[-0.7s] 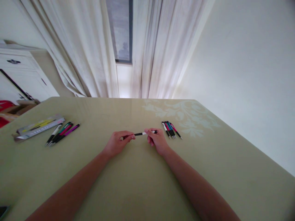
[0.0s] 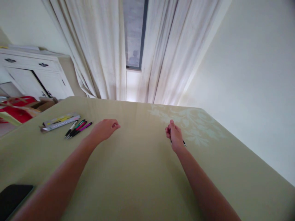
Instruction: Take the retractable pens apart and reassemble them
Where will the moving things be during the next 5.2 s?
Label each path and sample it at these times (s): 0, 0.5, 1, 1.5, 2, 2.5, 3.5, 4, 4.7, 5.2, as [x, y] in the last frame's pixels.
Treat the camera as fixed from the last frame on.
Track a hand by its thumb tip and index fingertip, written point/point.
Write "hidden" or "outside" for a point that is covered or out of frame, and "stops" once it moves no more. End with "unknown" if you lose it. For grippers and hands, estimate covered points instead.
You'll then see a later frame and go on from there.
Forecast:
white pen with black grip: [154, 136] [159, 135] [165, 134] stops
purple pen barrel: [84, 128] [113, 132] [142, 136] [144, 136] [142, 135] [143, 135] [143, 133] [144, 131] [153, 127] [148, 130]
black pen grip section: [76, 133] [108, 134] [135, 135] [138, 135] [136, 134] [136, 136] [137, 135] [136, 133] [131, 132] [131, 135]
right hand: [169, 121]/[168, 129] [167, 128]/[168, 127] [146, 137]/[145, 141] [147, 136]/[146, 141] [146, 133]/[146, 139] [146, 134]/[146, 140] [146, 134]/[142, 133] [147, 133]/[144, 131] [155, 130]/[152, 129] [149, 134]/[147, 131]

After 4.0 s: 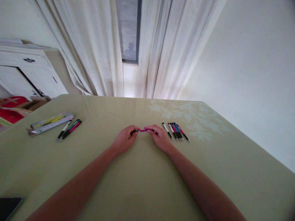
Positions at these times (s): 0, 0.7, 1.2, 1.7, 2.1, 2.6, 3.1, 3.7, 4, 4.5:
purple pen barrel: [145, 130] [154, 125] [150, 128] [149, 130] [145, 128] stops
black pen grip section: [136, 131] [131, 130] [131, 133] [133, 134] [128, 131] [131, 131] [138, 135] [139, 135] [139, 135] [136, 132]
thin ink refill: hidden [136, 128] [140, 130] [141, 132] [143, 127] [131, 136] stops
left hand: [137, 133]/[140, 132] [135, 129]/[135, 130] [139, 131]/[136, 134] [140, 133]/[141, 134] [135, 127]/[136, 129] [138, 131]/[136, 129] [140, 135]/[141, 135] stops
right hand: [148, 130]/[144, 128] [156, 127]/[153, 125] [150, 131]/[148, 128] [146, 132]/[145, 133] [154, 127]/[154, 129] [139, 138]/[142, 139] [141, 136]/[139, 137] [140, 137]/[139, 138] [142, 137]/[140, 138] [142, 135]/[142, 137]

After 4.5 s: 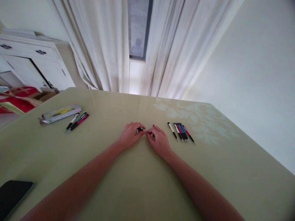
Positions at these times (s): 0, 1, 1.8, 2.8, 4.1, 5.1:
black pen grip section: [141, 130] [139, 130] [140, 129] [148, 129] stops
thin ink refill: [138, 134] [138, 134] [138, 134] [138, 134] [138, 134] [141, 125]
left hand: [145, 131]/[145, 129] [143, 131]/[142, 132] [144, 130]/[149, 125] [131, 116]/[136, 119] [137, 131]/[140, 131] [141, 123]/[137, 122]
right hand: [147, 133]/[146, 135] [145, 135]/[146, 135] [144, 136]/[143, 135] [151, 134]/[152, 135] [143, 136]/[143, 132] [148, 132]/[149, 125]

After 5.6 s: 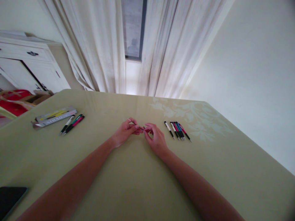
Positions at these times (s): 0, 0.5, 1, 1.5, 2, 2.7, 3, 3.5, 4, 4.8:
purple pen barrel: hidden hidden hidden [152, 128] [151, 125] [148, 127] [145, 129] [146, 128] [146, 130] [147, 131]
black pen grip section: [144, 128] [145, 130] [142, 129] [141, 129] [132, 129] [133, 128] [133, 127] [135, 126] [136, 128] [137, 129]
left hand: [140, 126]/[135, 125] [137, 122]/[133, 121] [137, 122]/[134, 121] [139, 125]/[139, 120] [142, 128]/[140, 129] [142, 129]/[141, 128] [141, 126]/[140, 129] [141, 128]/[140, 126] [141, 131]/[140, 128] [142, 131]/[141, 130]
right hand: [145, 132]/[145, 125] [146, 132]/[146, 129] [145, 131]/[144, 129] [150, 127]/[152, 123] [151, 126]/[148, 123] [149, 128]/[145, 125] [146, 130]/[142, 128] [146, 130]/[144, 127] [146, 129]/[143, 129] [144, 132]/[142, 130]

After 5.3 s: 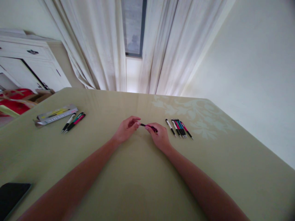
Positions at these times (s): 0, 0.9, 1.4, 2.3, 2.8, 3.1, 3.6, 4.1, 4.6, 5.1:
purple pen barrel: [149, 127] [148, 127] [148, 127] [149, 127] [150, 126] [149, 126] [150, 126] [158, 120] [174, 121] [173, 123]
black pen grip section: [143, 125] [142, 125] [141, 124] [143, 124] [143, 123] [143, 123] [143, 124] [148, 121] hidden hidden
pink pen with black grip: [77, 122] [77, 122] [77, 122] [77, 122] [77, 122] [77, 122] [77, 122] [77, 122] [83, 117] [95, 116]
left hand: [142, 124]/[141, 121] [139, 122]/[138, 122] [139, 124]/[136, 120] [139, 121]/[139, 124] [140, 121]/[139, 125] [139, 121]/[139, 125] [140, 124]/[140, 123] [144, 122]/[143, 119] [86, 119]/[81, 117] [94, 116]/[91, 117]
right hand: [146, 127]/[145, 127] [147, 126]/[148, 134] [146, 127]/[147, 129] [149, 125]/[148, 130] [149, 124]/[148, 130] [149, 125]/[147, 127] [151, 123]/[151, 125] [156, 117]/[157, 118] [172, 121]/[173, 121] [156, 124]/[156, 124]

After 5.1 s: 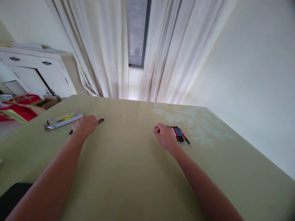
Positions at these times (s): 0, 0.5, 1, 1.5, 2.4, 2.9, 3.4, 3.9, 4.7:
pink pen with black grip: [99, 122] [113, 130] [132, 141] [143, 134] stops
right hand: [156, 130]/[155, 130] [141, 141]/[141, 138] [141, 140]/[141, 139] [146, 135]/[145, 135] [147, 133]/[145, 132] stops

